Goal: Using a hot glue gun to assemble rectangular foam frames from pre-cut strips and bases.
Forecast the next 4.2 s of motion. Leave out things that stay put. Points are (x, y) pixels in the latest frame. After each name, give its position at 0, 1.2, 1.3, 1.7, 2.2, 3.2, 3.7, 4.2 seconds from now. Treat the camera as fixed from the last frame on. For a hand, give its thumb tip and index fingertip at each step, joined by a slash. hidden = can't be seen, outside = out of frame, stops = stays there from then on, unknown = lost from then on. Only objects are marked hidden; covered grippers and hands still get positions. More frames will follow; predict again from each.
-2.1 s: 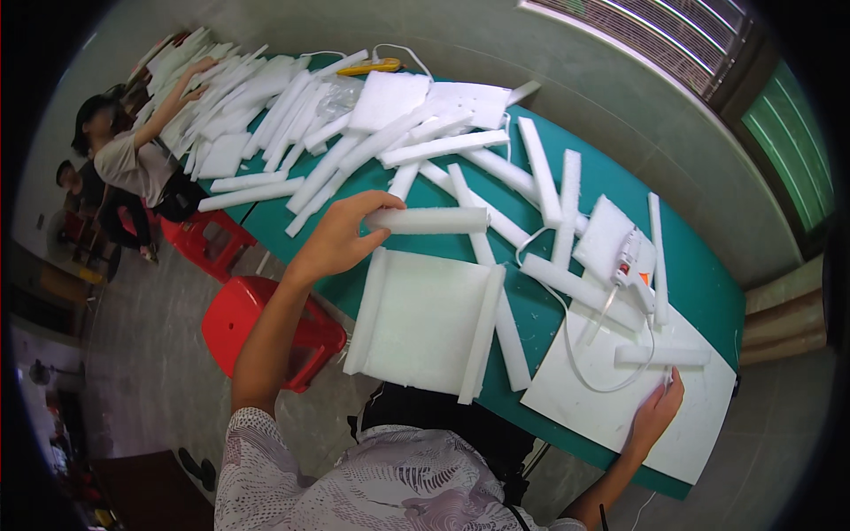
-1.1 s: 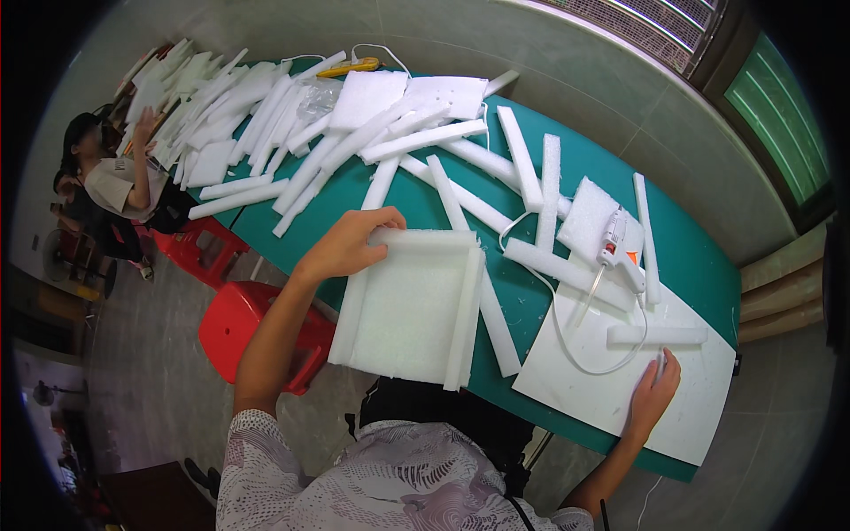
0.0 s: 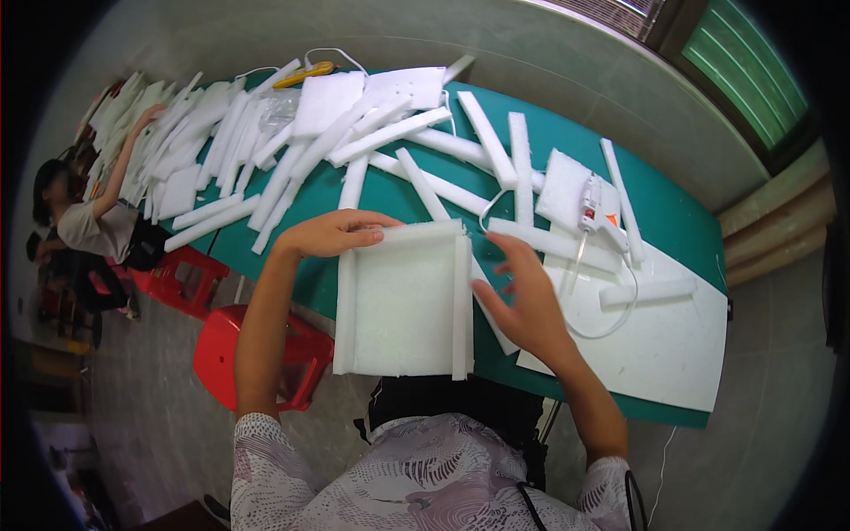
left hand: (385, 235)/(395, 231) (385, 239)/(404, 234) (386, 239)/(404, 235) (377, 244)/(392, 220) (363, 275)/(360, 238) (360, 249)/(363, 248) (360, 252)/(365, 247) (355, 250)/(365, 237)
right hand: (486, 283)/(496, 237) (468, 262)/(467, 227) (468, 262)/(467, 227) (467, 258)/(465, 225) (465, 256)/(466, 227) (462, 251)/(463, 231) (464, 256)/(466, 220) (477, 251)/(469, 216)

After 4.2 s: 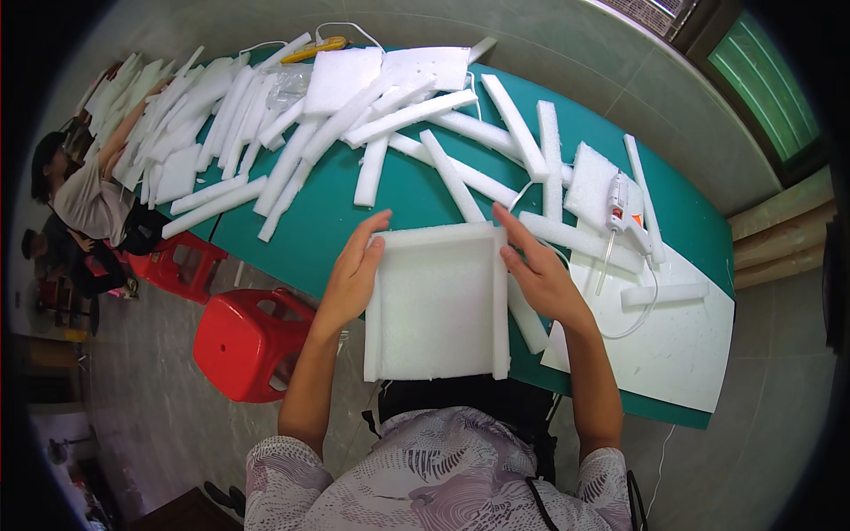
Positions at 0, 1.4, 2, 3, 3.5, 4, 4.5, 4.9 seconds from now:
square white foam tray with side strips: (437, 305) (460, 307) (635, 270) (689, 310) (603, 273) (581, 300) (533, 314) (486, 289)
medium white foam strip: (436, 236) (476, 228) (694, 228) (733, 284) (651, 215) (626, 239) (561, 244) (511, 220)
long white foam strip: (474, 216) (474, 216) (474, 216) (474, 216) (474, 216) (470, 271) (395, 145) (376, 138)
short white foam strip: (404, 93) (404, 93) (404, 93) (404, 93) (404, 93) (404, 93) (404, 93) (389, 156)
medium white foam strip: (412, 114) (412, 114) (412, 114) (412, 114) (393, 160) (415, 166) stops
short white foam strip: (371, 171) (371, 171) (371, 171) (379, 163) (315, 220) (330, 248) stops
left hand: (378, 240)/(387, 225) (377, 318)/(367, 266) (288, 220)/(283, 207) (389, 189)/(390, 159) (321, 227)/(302, 189) (464, 301)/(456, 264) (350, 216)/(359, 176) (406, 163)/(411, 134)
right hand: (509, 247)/(501, 209) (536, 308)/(529, 266) (678, 320)/(660, 298) (707, 359)/(693, 335) (654, 313)/(647, 283) (631, 326)/(626, 296) (591, 325)/(590, 290) (552, 295)/(551, 269)

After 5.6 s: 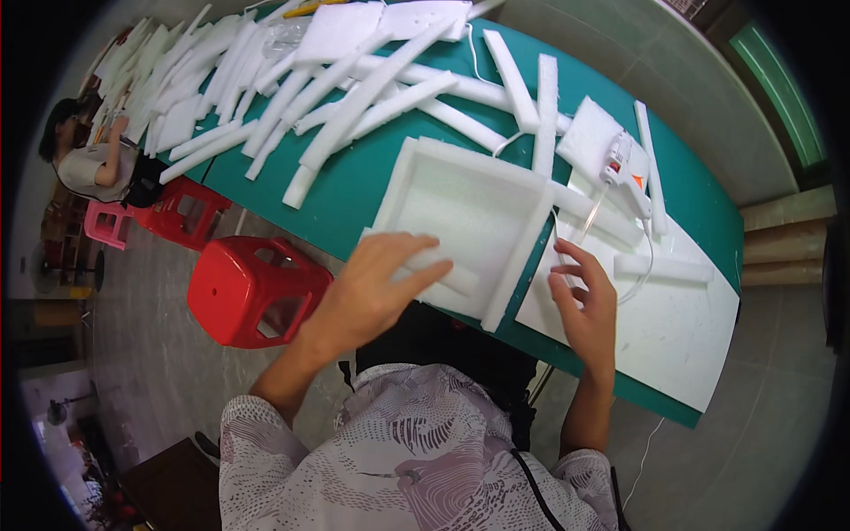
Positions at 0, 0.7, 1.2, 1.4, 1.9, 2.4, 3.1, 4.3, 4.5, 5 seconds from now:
short white foam strip: (422, 263) (447, 305) (460, 307) (458, 306) (444, 291) (451, 294) (457, 291) (476, 292) (531, 238) (519, 167)
white hot glue gun with orange trigger: (620, 166) (620, 166) (620, 166) (620, 166) (619, 165) (666, 173) (605, 220) (611, 220) (615, 213) (590, 209)
left hand: (415, 280)/(444, 261) (434, 326)/(463, 307) (424, 328)/(452, 310) (431, 326)/(458, 308) (429, 316)/(450, 300) (430, 314)/(448, 301) (428, 317)/(449, 300) (416, 309)/(430, 287) (382, 263)/(381, 226) (455, 189)/(475, 160)
right hand: (555, 277)/(560, 244) (504, 291)/(511, 251) (594, 255)/(599, 230) (636, 212)/(643, 183) (630, 201)/(633, 175) (654, 200)/(654, 189) (595, 247)/(590, 243) (595, 249)/(586, 237) (593, 246)/(584, 236) (557, 233)/(557, 219)

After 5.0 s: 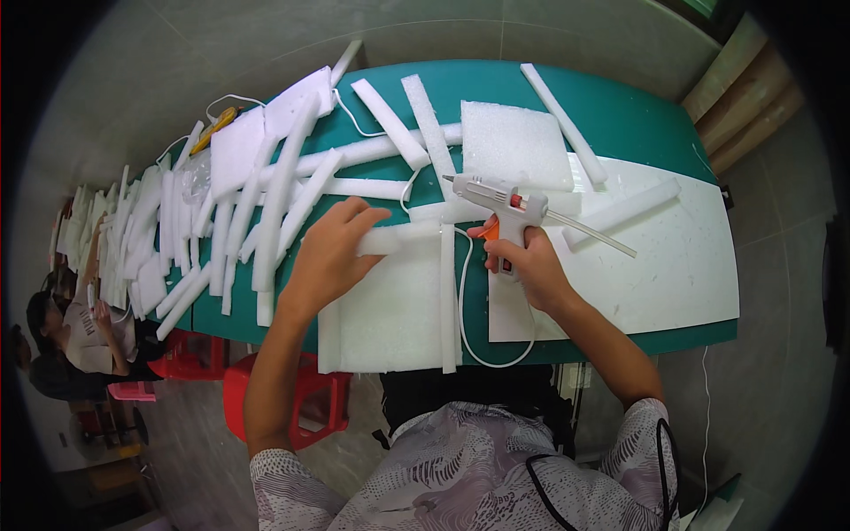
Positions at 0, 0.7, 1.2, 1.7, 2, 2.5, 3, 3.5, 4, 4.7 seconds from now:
short white foam strip: (365, 242) (387, 244) (315, 265) (289, 355) (290, 361) (308, 255) (307, 255) (311, 255) (297, 268) (323, 382)
white hot glue gun with orange trigger: (505, 206) (491, 207) (519, 211) (464, 261) (421, 275) (342, 249) (337, 246) (344, 238) (394, 245) (336, 370)
left hand: (380, 252)/(383, 218) (377, 253)/(401, 226) (322, 259)/(322, 225) (306, 353)/(291, 337) (313, 350)/(289, 332) (333, 263)/(311, 242) (331, 263)/(312, 241) (335, 262)/(318, 242) (323, 275)/(303, 255) (328, 382)/(319, 360)
right hand: (490, 242)/(488, 227) (474, 251)/(474, 234) (513, 253)/(506, 235) (503, 288)/(488, 266) (473, 289)/(463, 274) (393, 260)/(399, 249) (384, 257)/(387, 241) (392, 253)/(397, 245) (458, 258)/(455, 251) (399, 361)/(402, 346)

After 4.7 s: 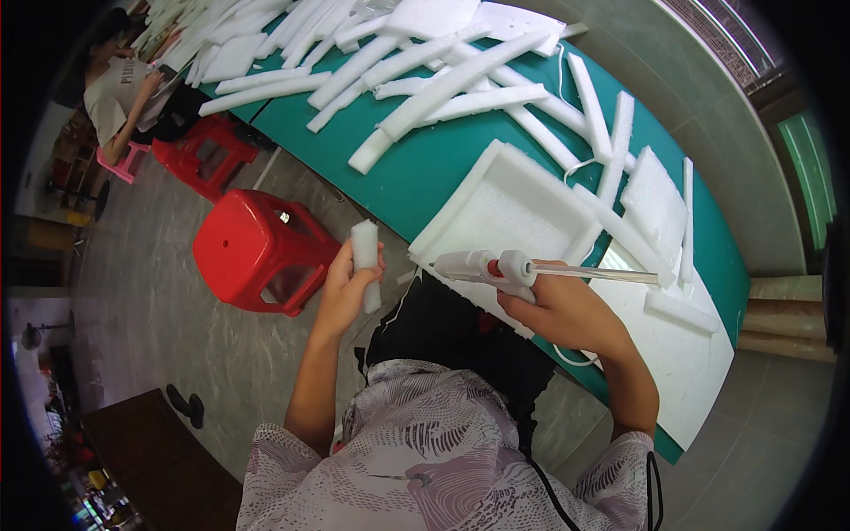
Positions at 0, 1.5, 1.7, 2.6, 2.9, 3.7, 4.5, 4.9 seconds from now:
short white foam strip: (368, 265) (373, 269) (369, 268) (369, 267) (358, 255) (342, 243) (481, 322) (480, 282)
white hot glue gun with orange trigger: (489, 269) (565, 314) (564, 312) (546, 294) (595, 303) (667, 218) stops
left hand: (375, 269)/(378, 242) (380, 273)/(386, 245) (378, 272)/(384, 243) (377, 271)/(382, 240) (375, 254)/(365, 224) (359, 244)/(344, 208) (486, 337)/(523, 314) (433, 298)/(425, 247)
right hand: (505, 300)/(505, 287) (583, 341)/(575, 324) (581, 336)/(568, 317) (561, 323)/(555, 302) (595, 335)/(590, 321) (656, 240)/(673, 228) (526, 372)/(535, 329) (525, 322)/(527, 288)

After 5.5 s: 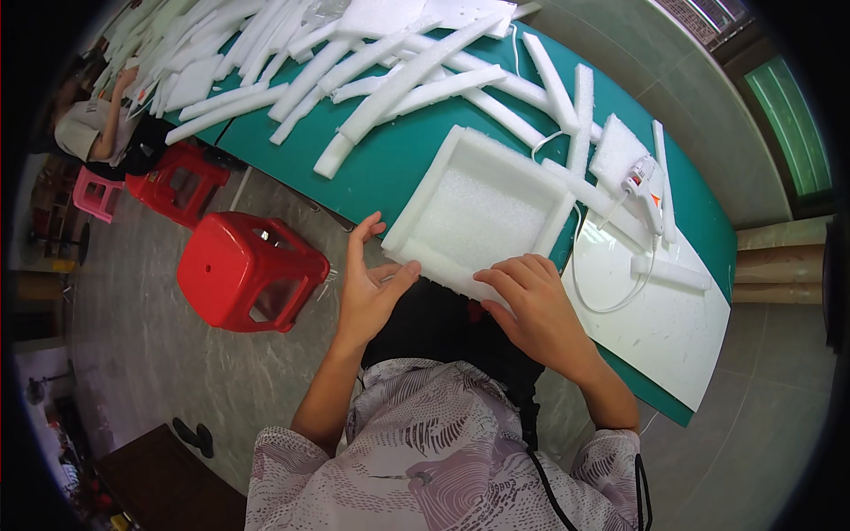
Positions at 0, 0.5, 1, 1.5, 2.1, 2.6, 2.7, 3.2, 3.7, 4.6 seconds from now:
square white foam tray with side strips: (479, 215) (479, 215) (479, 215) (479, 215) (479, 215) (479, 215) (479, 215) (479, 215) (463, 211) (545, 191)
medium white foam strip: (515, 158) (515, 158) (515, 158) (515, 158) (515, 158) (515, 158) (515, 158) (515, 158) (502, 144) (574, 106)
short white foam strip: (454, 273) (449, 274) (446, 276) (448, 278) (448, 278) (452, 283) (452, 286) (452, 283) (420, 283) (518, 282)
left hand: (414, 264)/(376, 214) (415, 259)/(382, 216) (413, 255)/(383, 219) (418, 256)/(385, 217) (411, 257)/(383, 216) (416, 257)/(385, 224) (416, 260)/(385, 227) (415, 263)/(384, 231) (388, 267)/(347, 226) (481, 274)/(438, 211)
right hand: (494, 304)/(486, 277) (491, 305)/(481, 282) (484, 317)/(481, 284) (492, 323)/(496, 299) (488, 323)/(494, 302) (490, 322)/(494, 302) (490, 325)/(493, 303) (489, 330)/(490, 303) (583, 334)/(584, 319) (547, 314)/(578, 269)

